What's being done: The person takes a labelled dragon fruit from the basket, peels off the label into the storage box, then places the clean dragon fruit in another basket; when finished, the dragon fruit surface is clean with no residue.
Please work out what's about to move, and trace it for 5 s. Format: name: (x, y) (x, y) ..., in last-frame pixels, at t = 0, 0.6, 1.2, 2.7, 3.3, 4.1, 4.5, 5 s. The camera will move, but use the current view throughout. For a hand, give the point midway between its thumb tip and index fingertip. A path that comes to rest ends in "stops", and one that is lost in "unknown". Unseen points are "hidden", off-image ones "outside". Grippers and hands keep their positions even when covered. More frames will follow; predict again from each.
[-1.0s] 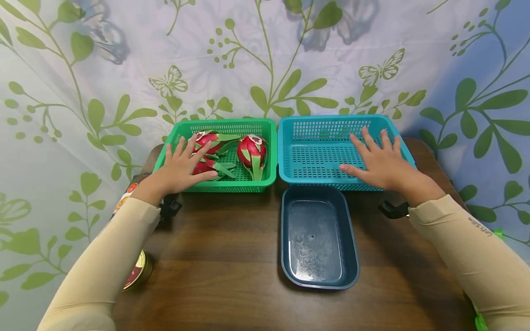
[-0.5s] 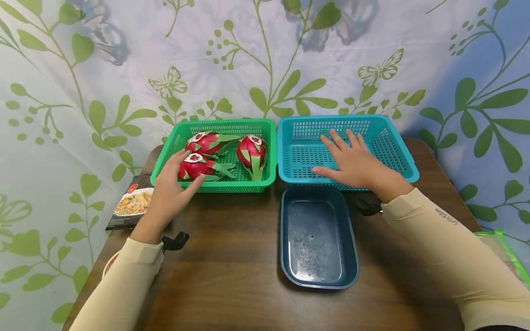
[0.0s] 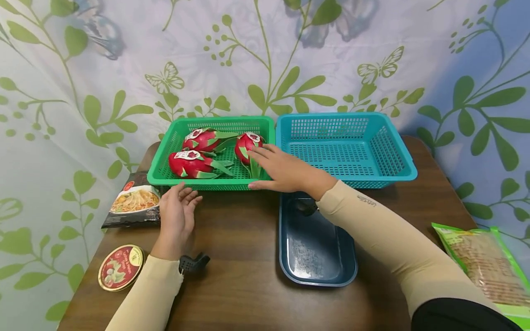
red dragon fruit: (190, 165) (190, 165) (186, 166) (188, 157) (204, 200) (216, 233) (219, 233) (221, 230)
white and red fruit label: (189, 155) (189, 155) (187, 155) (187, 145) (206, 184) (217, 222) (222, 219) (222, 220)
left hand: (186, 182) (183, 178) (182, 180) (181, 179) (183, 180) (183, 180) (204, 191) (228, 218)
right hand: (253, 169) (207, 169) (199, 163) (199, 150) (222, 185) (229, 221) (234, 220) (234, 220)

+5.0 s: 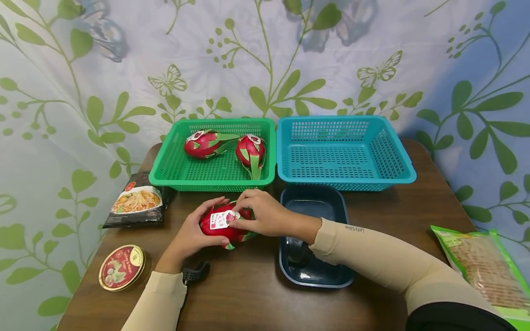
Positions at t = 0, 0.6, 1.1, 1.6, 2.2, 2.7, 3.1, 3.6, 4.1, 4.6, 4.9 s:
red dragon fruit: (224, 224) (224, 223) (226, 223) (226, 223) (227, 224) (222, 225) (216, 227) (275, 167) (308, 135) (318, 138) (317, 142)
white and red fruit label: (224, 220) (226, 226) (299, 217) (301, 223) stops
left hand: (229, 218) (229, 219) (228, 217) (228, 217) (230, 222) (225, 222) (219, 222) (275, 161) (314, 130) (322, 135) (317, 136)
right hand: (235, 220) (244, 221) (311, 212) (316, 213) (355, 189) (369, 181) stops

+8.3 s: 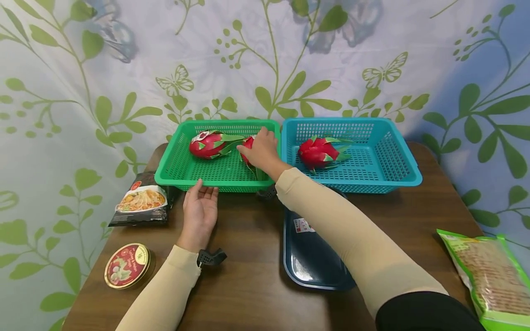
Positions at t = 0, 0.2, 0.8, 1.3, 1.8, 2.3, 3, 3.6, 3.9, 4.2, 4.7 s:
red dragon fruit: (250, 152) (250, 150) (246, 151) (243, 147) (227, 134) (231, 184) (223, 219) (230, 222) (231, 222) (233, 224) (235, 224)
white and red fruit label: hidden hidden (250, 139) (242, 140) (226, 125) (231, 175) (218, 212) (226, 216) (228, 216) (231, 220) (226, 231)
left hand: (201, 182) (202, 182) (201, 181) (202, 180) (202, 180) (202, 180) (200, 181) (210, 184) (230, 217) (236, 221) (239, 223)
right hand: (253, 136) (254, 137) (253, 144) (247, 140) (230, 129) (236, 178) (227, 217) (233, 220) (236, 221) (240, 219) (242, 222)

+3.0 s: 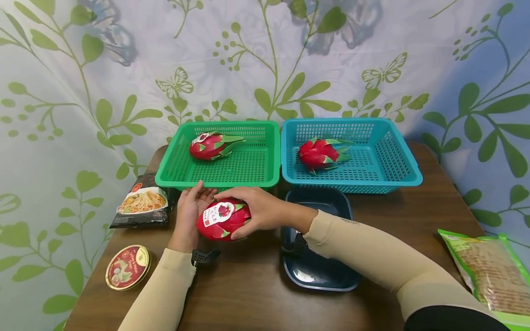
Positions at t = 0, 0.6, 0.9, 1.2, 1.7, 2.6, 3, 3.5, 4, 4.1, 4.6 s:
red dragon fruit: (223, 221) (230, 224) (231, 224) (234, 226) (236, 226) (240, 225) (239, 225) (239, 225) (239, 225) (237, 227) (221, 211)
white and red fruit label: (219, 213) (226, 218) (229, 218) (232, 221) (227, 233) (306, 247) stops
left hand: (201, 182) (210, 186) (230, 219) (236, 223) (240, 224) (240, 223) (241, 224) (241, 223) (239, 224) (236, 224) (217, 206)
right hand: (228, 218) (233, 221) (236, 223) (241, 220) (242, 223) (317, 242) (323, 213) (376, 183) stops

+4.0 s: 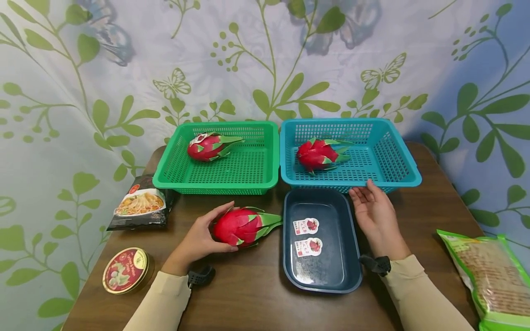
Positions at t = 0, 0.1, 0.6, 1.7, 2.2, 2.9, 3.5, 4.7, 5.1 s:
red dragon fruit: (238, 227) (235, 229) (219, 214) (322, 160) (317, 165) (311, 168) stops
left hand: (237, 225) (235, 226) (216, 208) (324, 154) (320, 165) (306, 166) (262, 169) (194, 182) (194, 182)

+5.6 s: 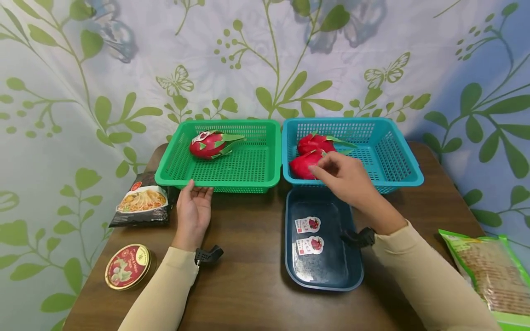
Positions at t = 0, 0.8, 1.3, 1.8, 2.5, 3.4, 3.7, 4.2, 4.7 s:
red dragon fruit: (208, 144) (207, 145) (208, 144) (210, 144) (206, 146) (198, 142) (201, 163) (229, 220) (235, 231)
right hand: (316, 171) (219, 140) (221, 144) (223, 141) (219, 143) (216, 137) (224, 155) (251, 208) (253, 222)

